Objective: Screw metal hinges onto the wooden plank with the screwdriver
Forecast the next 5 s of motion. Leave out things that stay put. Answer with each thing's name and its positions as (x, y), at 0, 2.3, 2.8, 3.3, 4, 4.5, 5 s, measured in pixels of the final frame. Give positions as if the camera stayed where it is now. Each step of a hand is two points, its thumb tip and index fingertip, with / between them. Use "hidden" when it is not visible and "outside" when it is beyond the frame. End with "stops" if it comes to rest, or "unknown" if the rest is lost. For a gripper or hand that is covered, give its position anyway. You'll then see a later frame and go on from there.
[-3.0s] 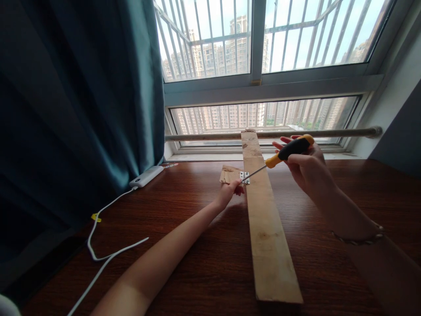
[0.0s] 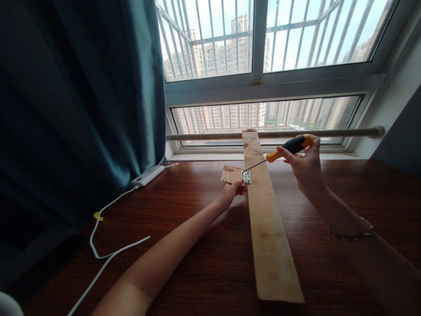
yellow and black screwdriver: (282, 152) (276, 153) (278, 151) (280, 153) (293, 179) (303, 213) (298, 203)
right hand: (280, 150)/(299, 138) (272, 155)/(280, 152) (273, 155)/(277, 149) (276, 151)/(282, 149) (294, 182)/(286, 175) (318, 218)/(297, 215) (245, 183)/(247, 180)

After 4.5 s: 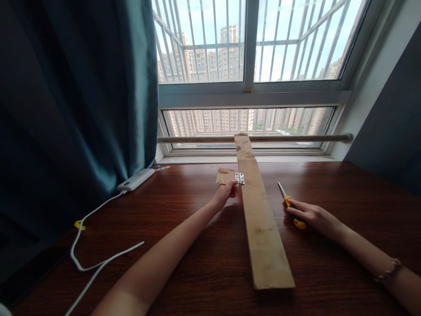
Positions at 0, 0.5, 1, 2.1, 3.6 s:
right hand: (304, 213)/(286, 211) (239, 184)/(241, 181) (237, 181)/(238, 181) (244, 170)/(245, 170) (236, 175)/(237, 173)

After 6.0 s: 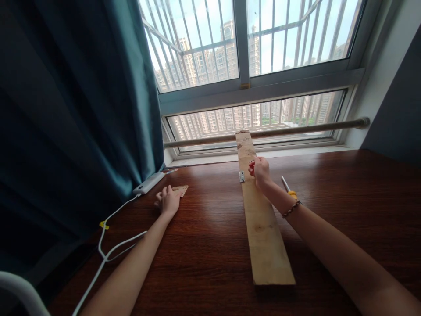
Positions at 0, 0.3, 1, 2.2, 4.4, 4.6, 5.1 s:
yellow and black screwdriver: (293, 195) (293, 195) (293, 195) (293, 195) (289, 191) (270, 187) (214, 202)
left hand: (182, 189)/(175, 184) (216, 179)/(219, 177) (229, 192)/(230, 193) (205, 184)/(206, 183) (236, 207)/(246, 203) (254, 229)/(254, 202) (225, 206)/(217, 191)

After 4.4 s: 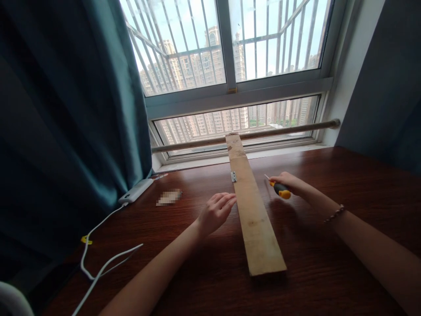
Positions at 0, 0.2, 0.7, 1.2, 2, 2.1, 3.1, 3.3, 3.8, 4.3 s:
yellow and black screwdriver: (278, 187) (260, 184) (210, 199) (154, 171) (199, 159) (196, 159) (206, 157) stops
left hand: (230, 206)/(239, 201) (248, 224)/(247, 199) (220, 203)/(212, 190) (167, 164)/(159, 165) (205, 150)/(201, 153) (203, 152)/(200, 154) (216, 155)/(212, 154) (217, 156)/(213, 154) (219, 156)/(215, 154) (220, 157)/(216, 157)
right hand: (268, 179)/(272, 184) (258, 170)/(257, 177) (242, 187)/(236, 200) (243, 166)/(234, 172) (243, 171)/(235, 176) stops

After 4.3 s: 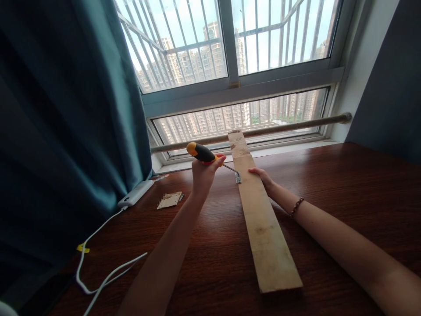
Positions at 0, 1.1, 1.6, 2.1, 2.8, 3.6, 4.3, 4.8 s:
yellow and black screwdriver: (211, 157) (216, 158) (214, 157) (217, 154) (217, 155) (214, 151) (197, 157) (201, 170)
left hand: (225, 157)/(220, 156) (231, 159)/(224, 158) (227, 157)/(221, 157) (230, 161)/(223, 152) (230, 160)/(223, 154) (227, 159)/(223, 150) (219, 152)/(210, 156) (220, 167)/(214, 169)

